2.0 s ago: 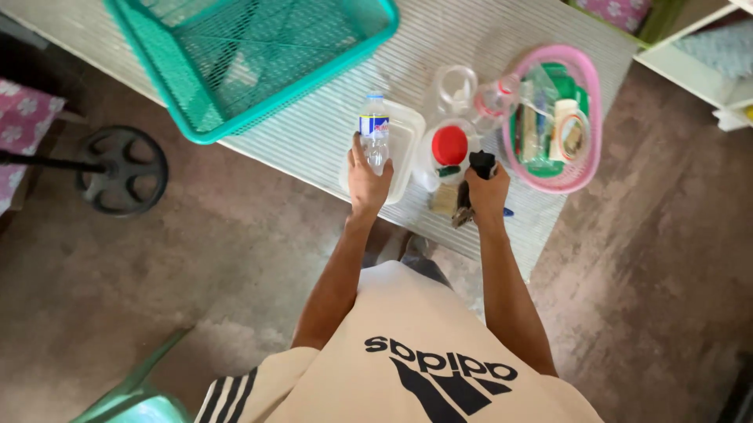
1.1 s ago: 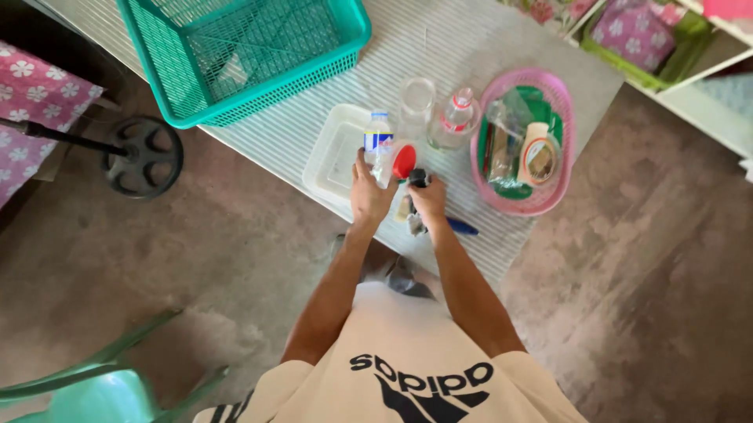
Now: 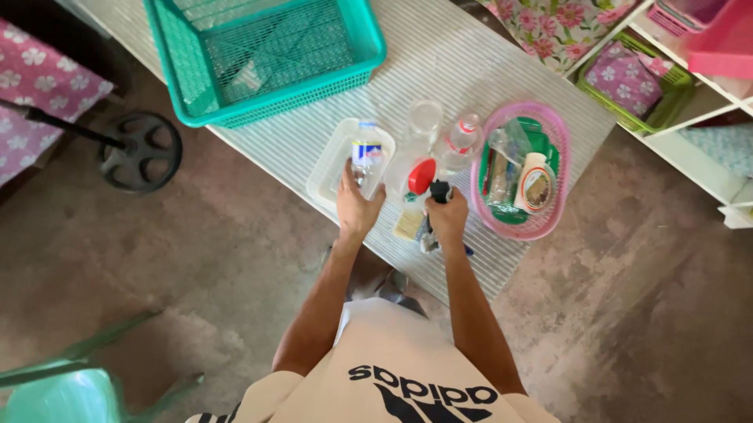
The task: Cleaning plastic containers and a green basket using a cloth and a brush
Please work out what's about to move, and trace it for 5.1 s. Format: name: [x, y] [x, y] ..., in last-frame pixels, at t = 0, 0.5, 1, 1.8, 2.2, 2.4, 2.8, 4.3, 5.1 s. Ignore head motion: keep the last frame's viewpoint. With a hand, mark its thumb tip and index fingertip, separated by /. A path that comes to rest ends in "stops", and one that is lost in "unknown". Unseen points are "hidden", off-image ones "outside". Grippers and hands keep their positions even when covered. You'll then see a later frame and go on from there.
small clear water bottle with blue label: [367, 154] [310, 162] [332, 161] [322, 161] stops
clear plastic jar with red lid: [416, 179] [352, 163] stops
grey cloth: [437, 209] [375, 170] [363, 167] [441, 217] [436, 214] [442, 215] [391, 195] stops
paintbrush with blue handle: [428, 234] [428, 234] [428, 234] [428, 234] [428, 234] [428, 234] [427, 241] [169, 16] outside
left hand: [383, 189]/[348, 160] [327, 181]/[289, 157] [343, 189]/[308, 157] [398, 222]/[396, 215] [373, 217]/[393, 202] [340, 201]/[364, 188] [347, 196]/[363, 192] [174, 44]/[163, 29] [138, 27]/outside
right hand: [428, 198]/[437, 194] [374, 169]/[382, 163] [354, 170]/[372, 154] [439, 200]/[453, 193] [427, 207]/[439, 192] [428, 227]/[442, 216] [431, 224]/[441, 223] [185, 32]/[184, 24] outside

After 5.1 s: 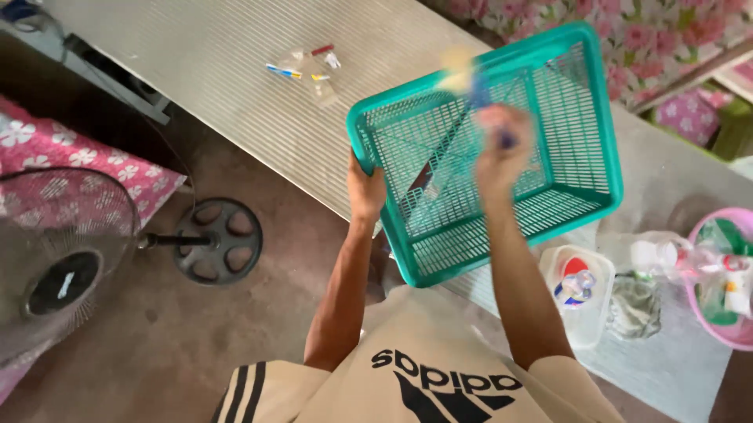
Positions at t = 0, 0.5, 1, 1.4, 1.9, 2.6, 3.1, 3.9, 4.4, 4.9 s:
paintbrush with blue handle: [480, 96] [608, 119] [582, 126] [408, 189] [431, 153] [428, 111] [422, 135] [398, 60] [592, 111] [514, 181]
green plastic basket: [482, 159] [493, 162] [485, 177] [472, 176] [480, 186] [460, 183] [454, 201] [466, 121] [472, 167] [489, 151]
left hand: [380, 173]/[356, 143] [393, 207]/[365, 178] [399, 214]/[371, 189] [390, 219]/[365, 200] [376, 191]/[369, 169] [378, 196]/[371, 186] [386, 174]/[378, 160] [367, 146]/[340, 110] [384, 140]/[365, 105] [390, 158]/[377, 122]
right hand: [485, 122]/[478, 118] [570, 137]/[568, 128] [550, 140]/[543, 139] [425, 185]/[420, 181] [444, 151]/[439, 145] [435, 126]/[433, 121] [432, 136]/[428, 136] [436, 77]/[427, 87] [571, 127]/[545, 132] [559, 153]/[541, 163]

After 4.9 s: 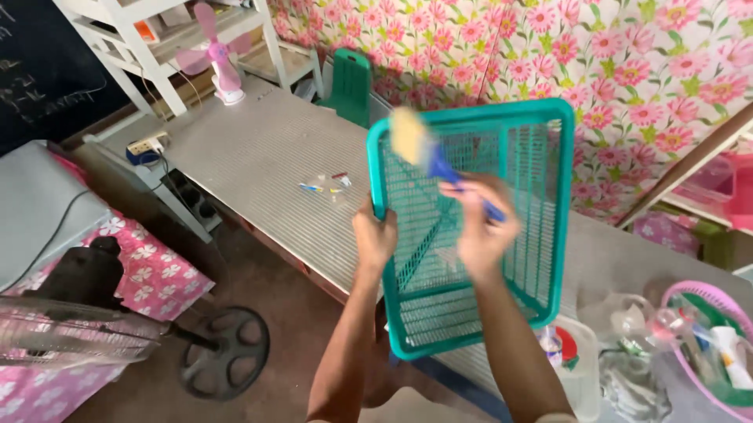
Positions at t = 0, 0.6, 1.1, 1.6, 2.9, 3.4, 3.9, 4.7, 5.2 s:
paintbrush with blue handle: [440, 165] [464, 163] [481, 159] [512, 158] [398, 162] [430, 119] [353, 241] [398, 248] [377, 203]
green plastic basket: [468, 226] [481, 229] [481, 223] [474, 222] [452, 201] [452, 191] [428, 239] [450, 258] [453, 238]
left hand: [389, 217]/[380, 192] [387, 229]/[386, 214] [389, 234]/[388, 219] [385, 262]/[376, 247] [376, 244]/[364, 224] [367, 236]/[348, 217] [375, 285]/[346, 276] [372, 251]/[359, 243] [358, 240]/[359, 235]
right hand: [483, 179]/[475, 188] [480, 193]/[470, 199] [494, 190]/[487, 195] [510, 191]/[503, 197] [428, 187]/[419, 190] [435, 153]/[427, 161] [367, 243]/[362, 239] [407, 244]/[402, 245] [389, 202]/[387, 201]

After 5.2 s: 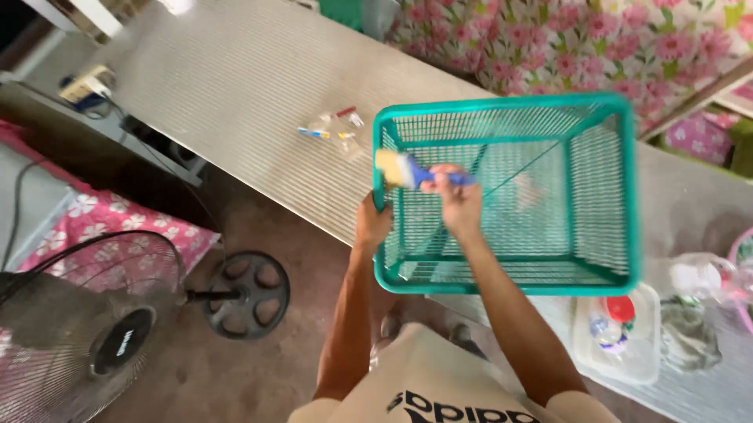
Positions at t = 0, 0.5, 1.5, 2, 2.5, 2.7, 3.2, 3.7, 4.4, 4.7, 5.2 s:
paintbrush with blue handle: [419, 174] [409, 138] [476, 121] [463, 148] [453, 170] [460, 156] [455, 160] [539, 132] [503, 121] [461, 171] [475, 158]
green plastic basket: [504, 197] [502, 145] [591, 158] [583, 176] [561, 198] [545, 190] [547, 183] [582, 172] [579, 157] [584, 154] [573, 155]
left hand: [389, 208]/[387, 199] [371, 195]/[350, 163] [436, 206]/[415, 174] [436, 219]/[414, 189] [434, 231]/[413, 197] [430, 228]/[407, 196] [432, 212]/[412, 180] [445, 209]/[424, 179] [430, 212]/[412, 184] [434, 208]/[422, 183] [428, 210]/[417, 187]
right hand: [436, 172]/[431, 169] [434, 136]/[426, 132] [504, 116]/[495, 119] [480, 145]/[474, 147] [467, 160]/[460, 162] [480, 155]/[471, 160] [473, 155]/[467, 156] [541, 172]/[529, 177] [510, 147]/[502, 154] [483, 171]/[481, 170] [483, 195]/[465, 186]

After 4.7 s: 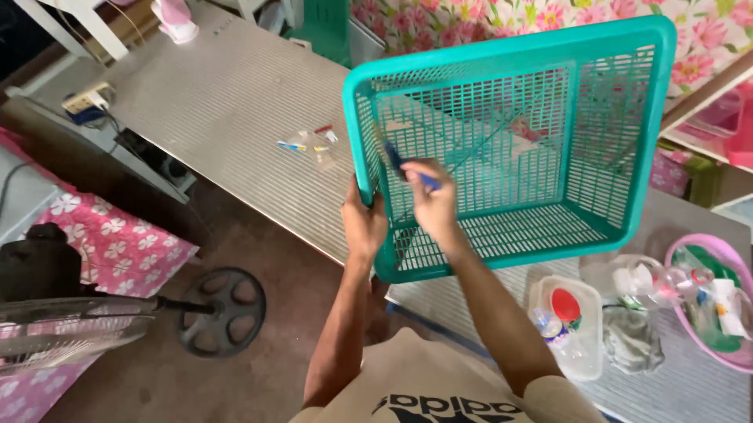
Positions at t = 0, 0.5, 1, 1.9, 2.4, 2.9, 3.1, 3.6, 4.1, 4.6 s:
paintbrush with blue handle: [400, 165] [409, 151] [403, 229] [421, 216] [430, 181] [404, 206] [460, 181] [453, 186] [433, 220] [478, 230]
green plastic basket: [506, 150] [498, 152] [499, 159] [481, 142] [513, 139] [522, 142] [521, 130] [542, 152] [465, 193] [439, 190]
left hand: [378, 200]/[368, 177] [374, 202]/[364, 181] [375, 199]/[362, 172] [364, 198]/[353, 176] [378, 194]/[372, 176] [379, 191]/[373, 171] [375, 190]/[368, 172] [391, 194]/[379, 173] [373, 218]/[363, 206] [425, 258]/[407, 237]
right hand: [420, 165]/[417, 163] [418, 185]/[401, 176] [417, 222]/[397, 214] [433, 199]/[426, 208] [422, 177]/[428, 185] [401, 201]/[408, 205] [440, 180]/[448, 187] [440, 189]/[443, 192] [430, 210]/[436, 213] [496, 221]/[491, 223]

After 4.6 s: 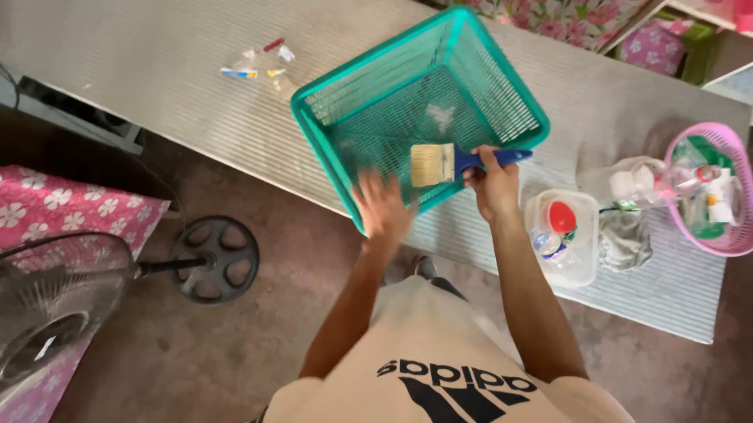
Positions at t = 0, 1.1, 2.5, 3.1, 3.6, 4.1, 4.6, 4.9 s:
paintbrush with blue handle: [466, 161] [482, 145] [490, 172] [484, 206] [690, 271] [651, 168] [570, 169] [680, 115]
green plastic basket: [420, 121] [511, 109] [530, 138] [493, 142] [440, 204] [503, 161] [535, 153] [530, 149]
left hand: [412, 198]/[392, 177] [408, 133]/[403, 131] [446, 137]/[444, 121] [401, 171]/[396, 169] [477, 150]/[455, 140] [470, 132]/[457, 116] [475, 140]/[457, 120] [475, 136]/[459, 118]
right hand: [485, 149]/[480, 152] [473, 149]/[479, 145] [491, 164]/[494, 167] [480, 202]/[482, 202] [676, 259]/[660, 248] [624, 167]/[630, 171] [574, 152]/[573, 154] [666, 101]/[665, 103]

